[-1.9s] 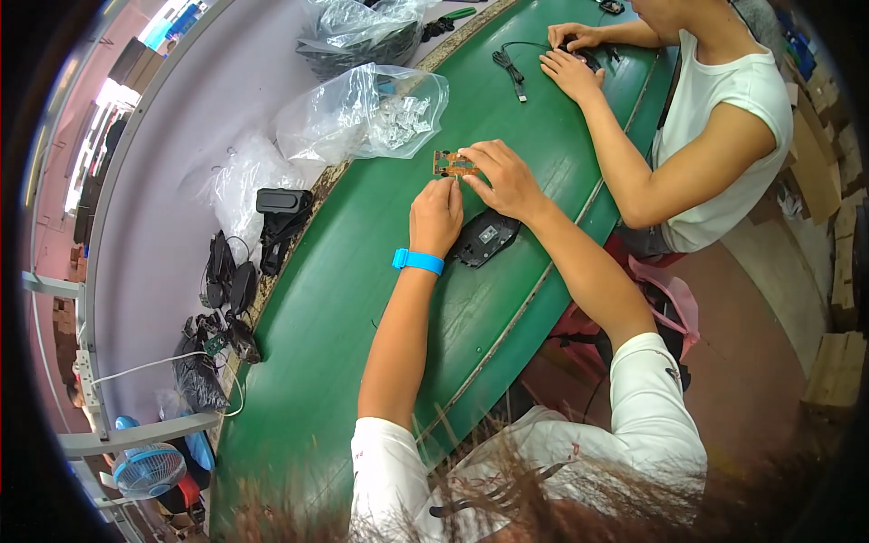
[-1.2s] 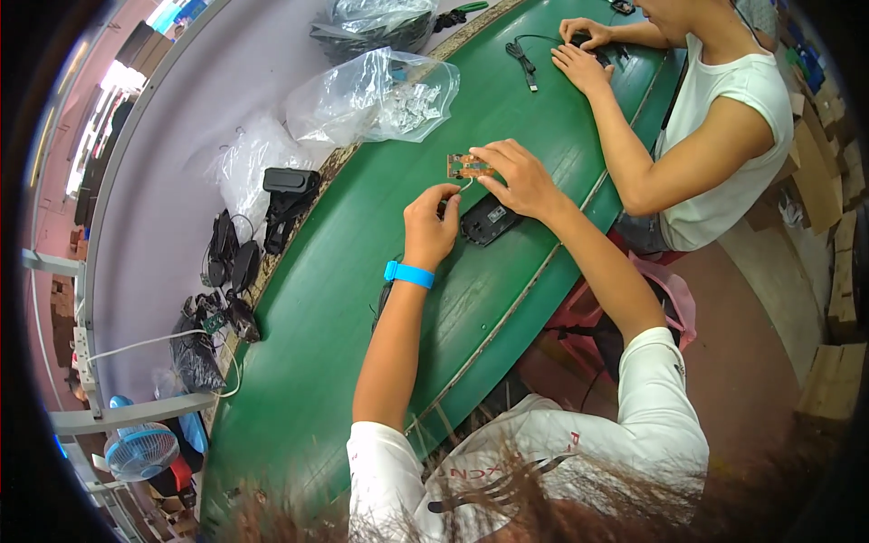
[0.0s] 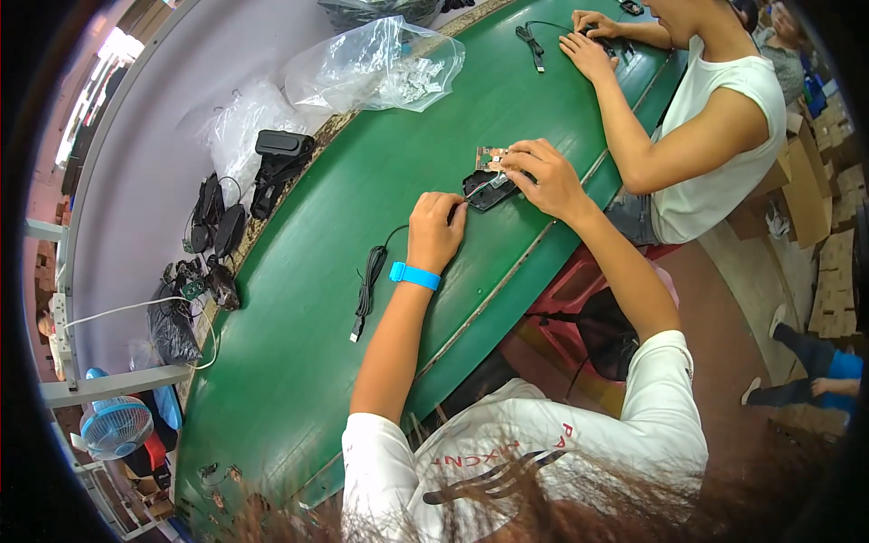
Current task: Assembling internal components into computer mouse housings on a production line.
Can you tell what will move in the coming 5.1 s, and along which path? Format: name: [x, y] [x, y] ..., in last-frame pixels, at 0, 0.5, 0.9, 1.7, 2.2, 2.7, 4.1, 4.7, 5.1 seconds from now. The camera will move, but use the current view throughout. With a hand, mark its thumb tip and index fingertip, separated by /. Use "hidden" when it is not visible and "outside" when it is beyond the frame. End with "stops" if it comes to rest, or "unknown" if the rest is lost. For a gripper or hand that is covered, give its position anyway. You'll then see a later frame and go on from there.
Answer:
orange circuit board with USB cable: [493, 159] [503, 153] [502, 150] [521, 161] [508, 155] [515, 155] stops
black mouse bottom housing: [490, 189] [490, 189] [490, 189] [502, 170] [504, 174] [506, 167] [514, 164] [517, 159] [519, 156]
left hand: [461, 207]/[459, 203] [469, 207]/[472, 196] [469, 210]/[477, 191] [505, 206]/[504, 182] [505, 203]/[504, 179] [507, 201]/[505, 172] [515, 202]/[513, 172] [510, 199]/[515, 174] [509, 197]/[514, 172]
right hand: [509, 173]/[505, 163] [518, 165]/[514, 154] [519, 164]/[515, 153] [534, 176]/[532, 164] [527, 159]/[521, 149] [532, 163]/[530, 152] [533, 155]/[526, 147] [545, 161]/[522, 163] [546, 163]/[522, 161]

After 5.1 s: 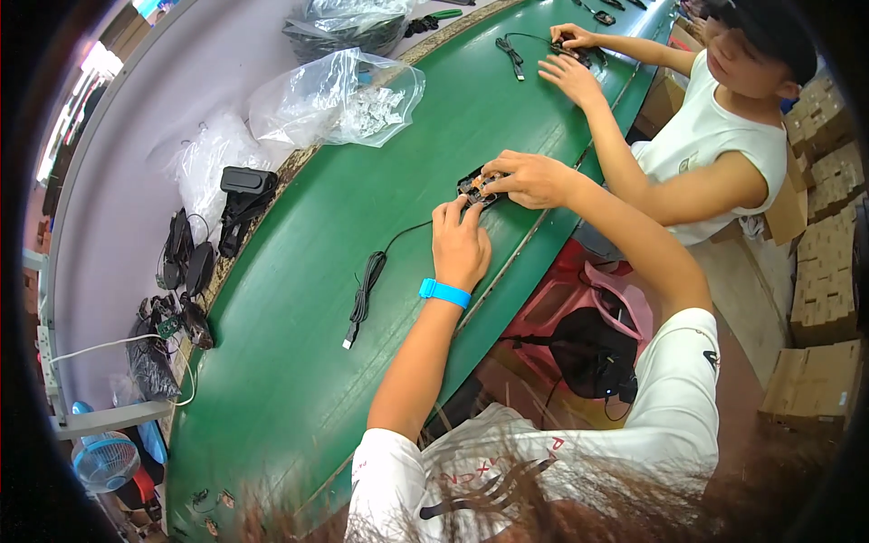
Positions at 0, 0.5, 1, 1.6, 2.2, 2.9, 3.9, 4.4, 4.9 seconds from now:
orange circuit board with USB cable: [479, 189] [495, 184] [496, 178] [548, 124] hidden hidden hidden hidden hidden
black mouse bottom housing: [481, 189] [496, 177] [502, 175] [547, 125] hidden hidden hidden hidden hidden
black mouse bottom housing: hidden hidden hidden [255, 527] [255, 527] [255, 527] [258, 519] [268, 496] [272, 435]
left hand: [473, 229]/[478, 203] [486, 199]/[486, 187] [486, 191]/[483, 178] [302, 380]/[284, 362] [262, 413]/[239, 400] unknown
right hand: [511, 192]/[486, 191] [520, 199]/[494, 191] [530, 179]/[520, 162] [508, 225]/[501, 194] [358, 288]/[332, 260] [321, 251]/[298, 228] [322, 242]/[301, 221] stops

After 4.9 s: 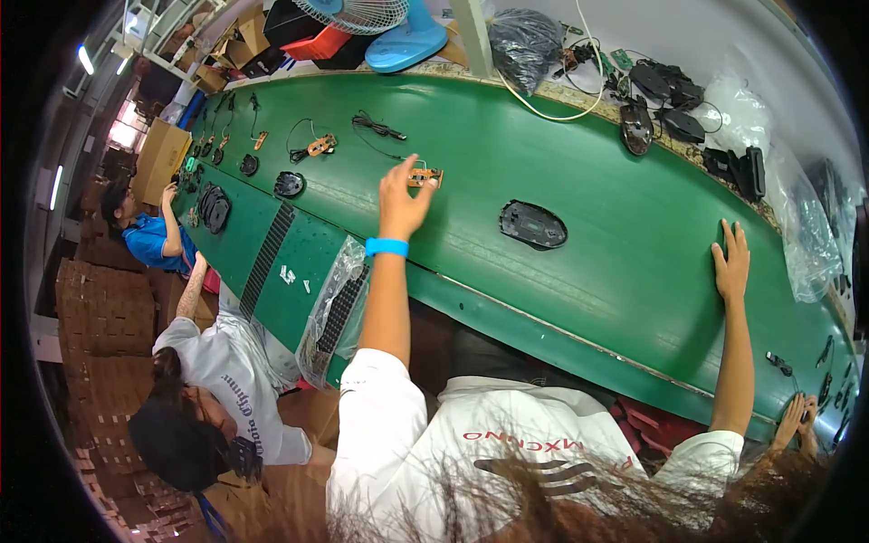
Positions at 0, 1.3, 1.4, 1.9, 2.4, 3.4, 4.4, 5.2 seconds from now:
black mouse bottom housing: [532, 225] [538, 223] [535, 221] [546, 227] [546, 227] [548, 228] [563, 233] [572, 235]
orange circuit board with USB cable: [425, 178] [499, 232] [497, 237] [540, 251] [575, 233] [565, 221] [583, 236] [589, 229]
left hand: [436, 184]/[416, 155] [476, 232]/[474, 234] [477, 241]/[475, 243] [521, 265]/[518, 261] [510, 233]/[513, 227] [515, 223]/[520, 219] [528, 244]/[539, 227] [544, 248]/[550, 232]
right hand: [717, 246]/[725, 222] [548, 246]/[556, 222] [521, 255]/[532, 230] [539, 275]/[549, 252] [579, 254]/[586, 238] [564, 238]/[571, 224] [582, 251]/[589, 234] [601, 237]/[602, 224]

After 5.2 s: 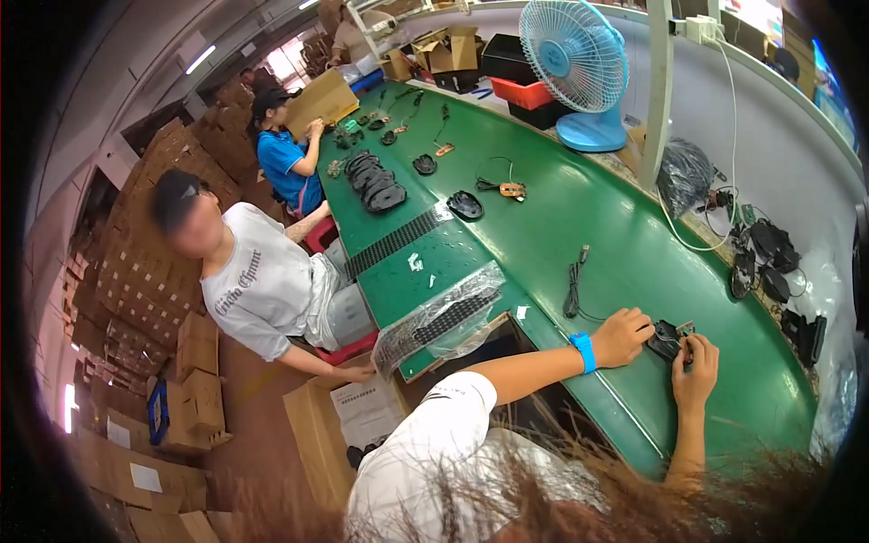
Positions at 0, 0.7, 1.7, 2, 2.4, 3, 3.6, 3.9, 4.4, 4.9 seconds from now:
black mouse bottom housing: [667, 341] [672, 340] [684, 354] [672, 343] [679, 349] [679, 357] [681, 361] [681, 366] stops
orange circuit board with USB cable: [686, 334] [693, 330] [702, 344] [682, 343] [694, 348] [693, 361] [696, 361] [697, 360] [692, 362] [686, 363]
left hand: [640, 344]/[651, 332] [646, 337]/[650, 332] [650, 349]/[661, 343] [642, 344]/[658, 334] [649, 348]/[666, 337] [661, 372]/[681, 352] [659, 376]/[680, 362] stops
right hand: [687, 350]/[693, 338] [691, 350]/[697, 339] [694, 355]/[700, 345] [683, 361]/[691, 349] [695, 364]/[698, 355] [691, 371]/[696, 370] [692, 379]/[701, 369] [694, 379]/[702, 367] [690, 380]/[697, 368] [682, 382]/[685, 370]

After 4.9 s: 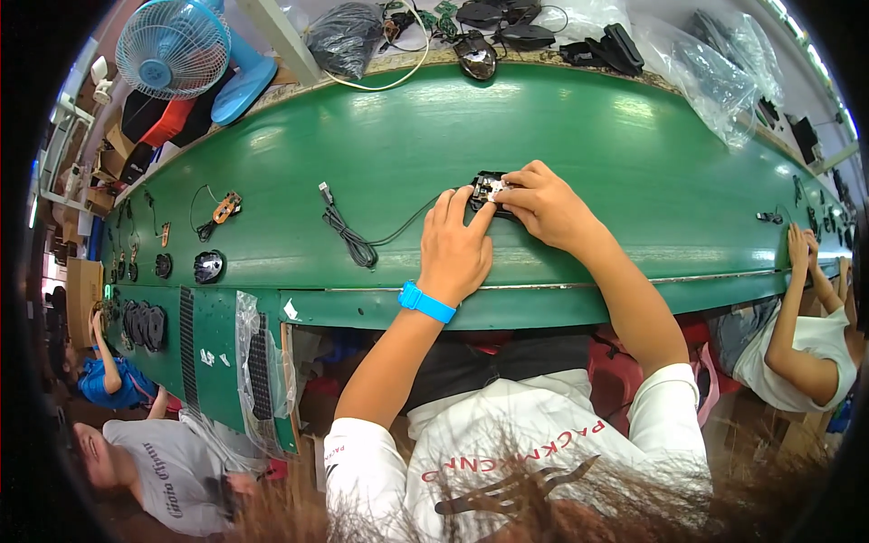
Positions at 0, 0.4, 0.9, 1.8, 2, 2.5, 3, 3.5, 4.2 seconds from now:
black mouse bottom housing: [494, 194] [500, 195] [509, 201] [521, 203] [522, 205] [525, 205] [529, 204] [526, 198] [513, 192]
orange circuit board with USB cable: [492, 189] [499, 193] [508, 199] [520, 200] [520, 202] [524, 202] [529, 202] [525, 197] [511, 190]
left hand: [475, 234]/[489, 200] [466, 235]/[475, 206] [485, 216]/[498, 189] [502, 211]/[507, 199] [503, 211]/[505, 201] [508, 210]/[512, 201] [512, 207]/[516, 197] [509, 207]/[513, 189] [498, 204]/[500, 180]
right hand: [507, 208]/[496, 196] [519, 215]/[499, 201] [527, 224]/[507, 202] [555, 214]/[540, 200] [555, 217]/[541, 204] [551, 226]/[549, 215] [548, 228]/[550, 217] [553, 222]/[548, 209] [541, 213]/[541, 189]

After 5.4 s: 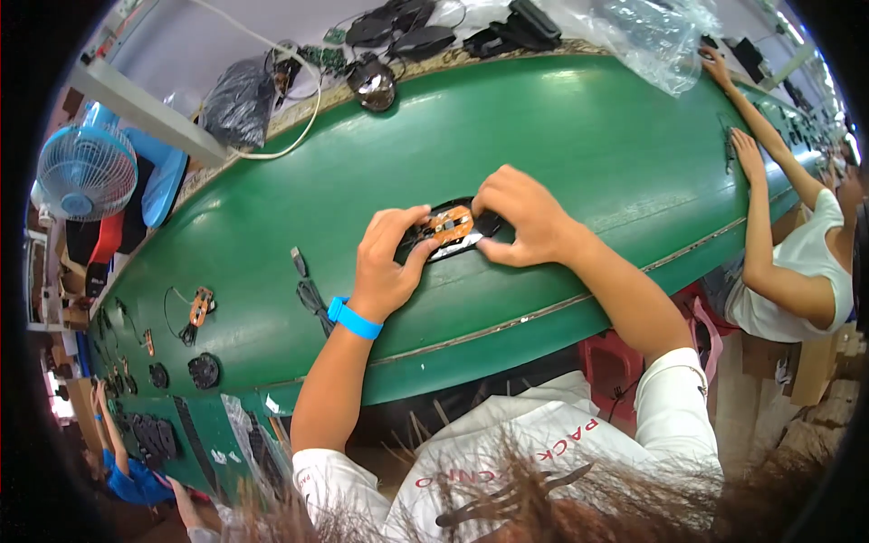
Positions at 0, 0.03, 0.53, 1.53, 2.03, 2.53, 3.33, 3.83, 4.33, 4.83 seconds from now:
black mouse bottom housing: [449, 229] [449, 228] [458, 224] [462, 220] [460, 223] [481, 218] stops
orange circuit board with USB cable: [449, 224] [450, 223] [442, 221] [398, 208] [398, 213] [401, 210] [413, 221] [412, 219] [410, 225] [426, 221]
small clear plastic lens: hidden hidden hidden hidden hidden hidden hidden hidden [674, 74] [498, 191]
left hand: [429, 240]/[426, 209] [430, 240]/[426, 209] [437, 239]/[432, 199] [390, 216]/[378, 183] [389, 223]/[382, 195] [411, 230]/[401, 188] [424, 245]/[408, 197] [426, 245]/[411, 197] [425, 247]/[412, 201] [428, 241]/[421, 197]
right hand: [484, 243]/[473, 206] [483, 243]/[473, 207] [480, 246]/[455, 213] [486, 243]/[473, 224] [483, 237]/[479, 217] [675, 81]/[675, 76] [646, 80]/[650, 70] [646, 81]/[652, 79] [669, 79]/[670, 70] [504, 196]/[500, 185]

